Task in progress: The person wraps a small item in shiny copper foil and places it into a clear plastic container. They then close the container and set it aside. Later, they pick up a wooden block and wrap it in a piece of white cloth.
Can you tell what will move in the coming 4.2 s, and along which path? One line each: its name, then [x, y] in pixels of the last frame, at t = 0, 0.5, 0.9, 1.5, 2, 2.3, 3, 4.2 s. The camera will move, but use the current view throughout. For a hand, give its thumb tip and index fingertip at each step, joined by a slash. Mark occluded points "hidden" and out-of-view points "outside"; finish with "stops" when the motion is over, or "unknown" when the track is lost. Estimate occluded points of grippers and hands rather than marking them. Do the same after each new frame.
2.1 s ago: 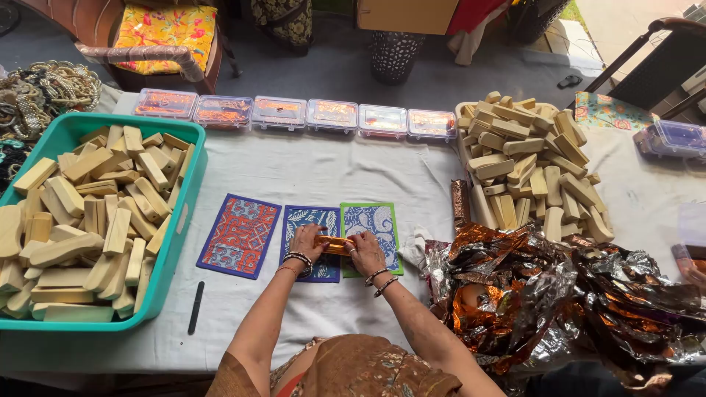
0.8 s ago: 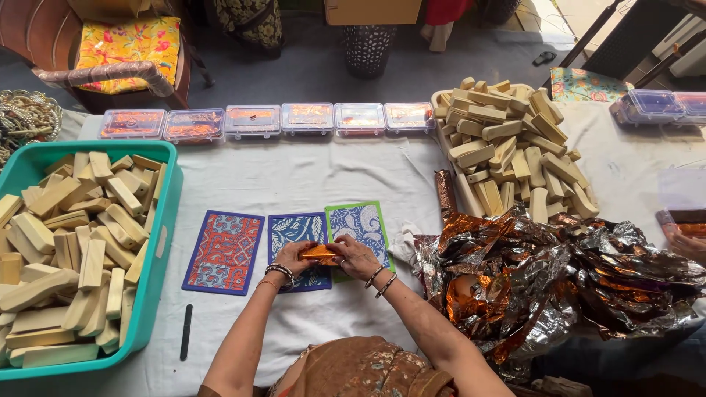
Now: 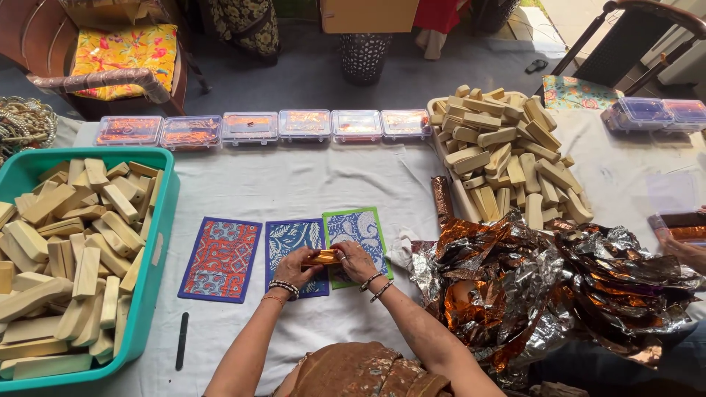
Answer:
copper foil-wrapped bundle: [324, 257] [324, 259] [326, 272] [324, 267] [320, 262] [325, 245] [327, 236] [392, 200]
left hand: [320, 267]/[313, 252] [311, 267]/[314, 251] [314, 274]/[317, 259] [313, 266]/[316, 257] [304, 247]/[301, 237] [321, 252]/[324, 241] [331, 231]/[332, 217] [308, 261]/[309, 258]
right hand: [335, 251]/[332, 247] [333, 265]/[332, 248] [333, 270]/[334, 260] [331, 273]/[326, 253] [336, 275]/[331, 250] [338, 249]/[328, 250] [348, 236]/[334, 234] [396, 204]/[399, 197]

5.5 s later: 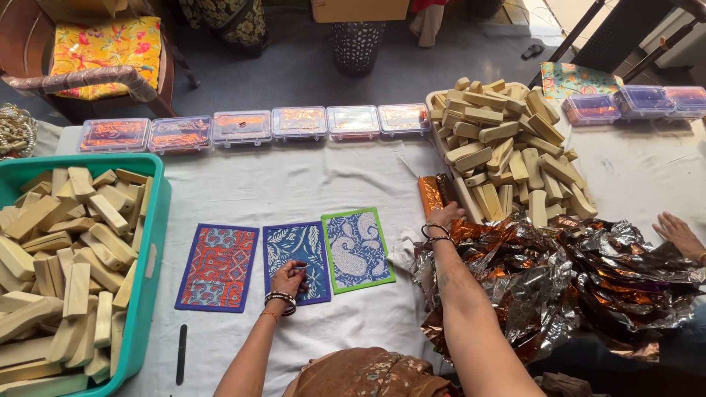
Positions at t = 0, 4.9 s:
right hand: [437, 207]/[448, 206] [316, 294]/[322, 272]

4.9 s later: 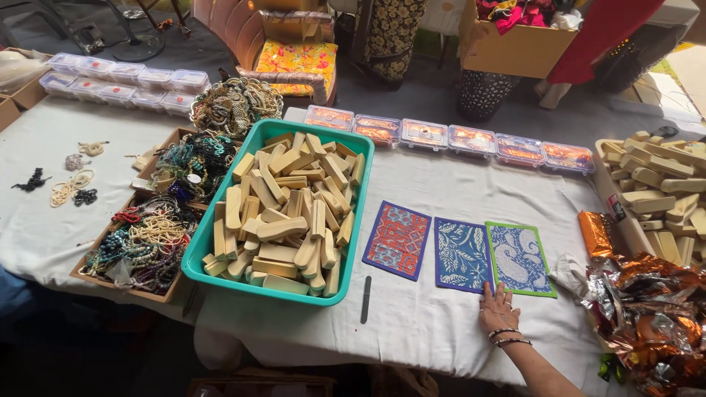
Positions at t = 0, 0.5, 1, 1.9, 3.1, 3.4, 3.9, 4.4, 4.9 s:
clear plastic container: hidden [364, 384] [456, 282] [463, 274] [481, 266] [470, 276] [462, 279] [467, 272] [463, 279]
small white cloth: [569, 273] [569, 273] [569, 273] hidden [437, 279] [440, 284] [449, 261] [456, 277] [460, 263]
small copper foil scrap: hidden hidden hidden hidden [426, 257] [447, 264] [442, 270] [431, 270] [432, 271]
crumpled bunch of copper and silver foil: [656, 325] [656, 325] [656, 325] [678, 334] [687, 334] stops
right hand: [480, 299]/[486, 281] [475, 302]/[481, 282] [482, 312]/[484, 290] [555, 280]/[552, 270] [477, 264]/[473, 255] [456, 277]/[454, 268] [486, 259]/[485, 253] [449, 288]/[445, 269] [453, 279]/[453, 258]

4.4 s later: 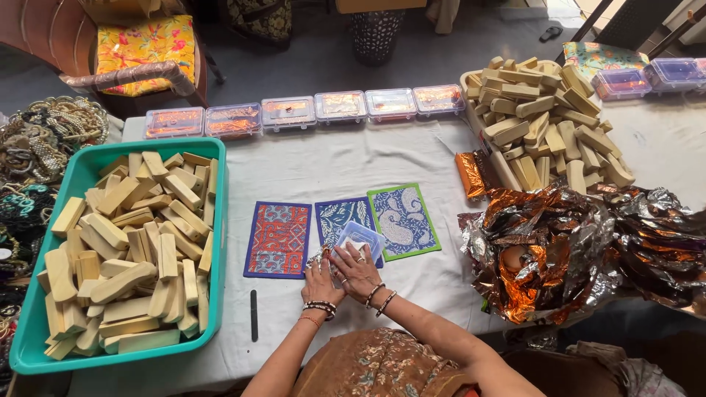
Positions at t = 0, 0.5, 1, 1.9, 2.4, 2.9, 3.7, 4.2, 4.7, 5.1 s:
clear plastic container: [356, 248] [355, 256] [351, 260] [353, 256] [370, 244] [372, 240] [372, 241] [374, 239] [366, 245] [364, 245]
small white cloth: [351, 254] [356, 237] [362, 221] [372, 228] [391, 225] [368, 243] [360, 246] [365, 243] [381, 223] [366, 227]
small copper foil scrap: [322, 257] [321, 258] [322, 263] [322, 256] [340, 268] [343, 243] stops
left hand: [348, 285]/[324, 257] [357, 292]/[323, 255] [360, 296]/[322, 257] [346, 290]/[320, 255] [338, 260]/[330, 257] [358, 264]/[340, 224] [358, 265]/[335, 226] [364, 271]/[336, 228] stops
right hand: [337, 273]/[330, 255] [343, 261]/[339, 239] [348, 241]/[345, 221] [367, 228]/[372, 219] [387, 229]/[393, 218] [354, 254]/[353, 235] [354, 255]/[351, 234] [355, 255]/[355, 233] [374, 229]/[379, 209] [356, 236]/[355, 215]

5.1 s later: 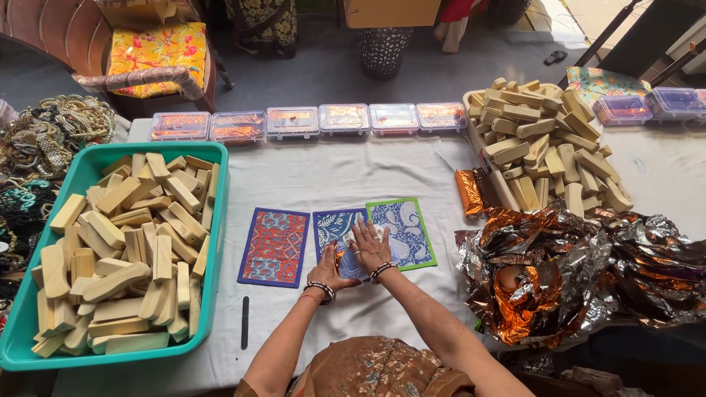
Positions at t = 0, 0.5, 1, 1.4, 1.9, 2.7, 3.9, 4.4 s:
clear plastic container: [360, 256] [368, 252] [366, 251] [368, 250] [365, 251] [369, 247] [375, 252] [373, 253]
small white cloth: [363, 237] [374, 265] [387, 243] [360, 254] [354, 234] [371, 258] [455, 262] hidden
right hand: [352, 247]/[351, 225] [360, 279]/[361, 255] [382, 248]/[387, 229] [349, 264]/[347, 243] [344, 239]/[347, 219] [350, 264]/[352, 241] [455, 266]/[455, 255] [466, 264]/[464, 259]

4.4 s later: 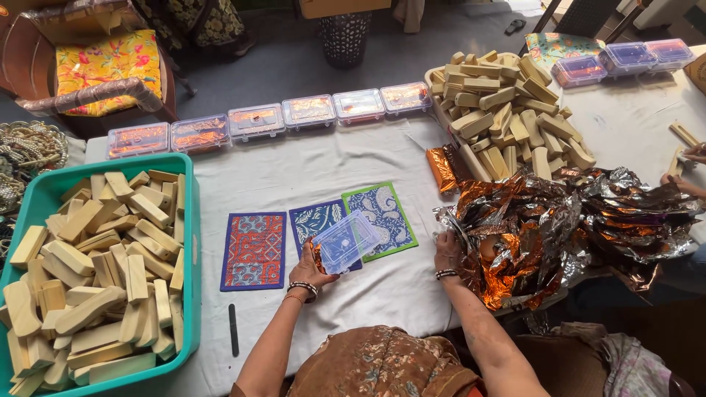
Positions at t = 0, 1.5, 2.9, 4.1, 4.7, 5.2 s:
small copper foil scrap: [317, 255] [330, 245] [488, 209] hidden hidden hidden
crumpled bunch of copper and silver foil: [511, 239] [511, 239] [503, 237] [493, 236] stops
left hand: [339, 277]/[310, 233] [334, 247]/[322, 244] [484, 220]/[476, 206] [483, 228]/[492, 209] [490, 228]/[490, 224] [492, 224]/[490, 221]
right hand: [444, 241]/[441, 237] [404, 241]/[407, 239] [521, 234]/[520, 228] [499, 238]/[498, 240] [485, 241]/[486, 221] [487, 250]/[499, 229]

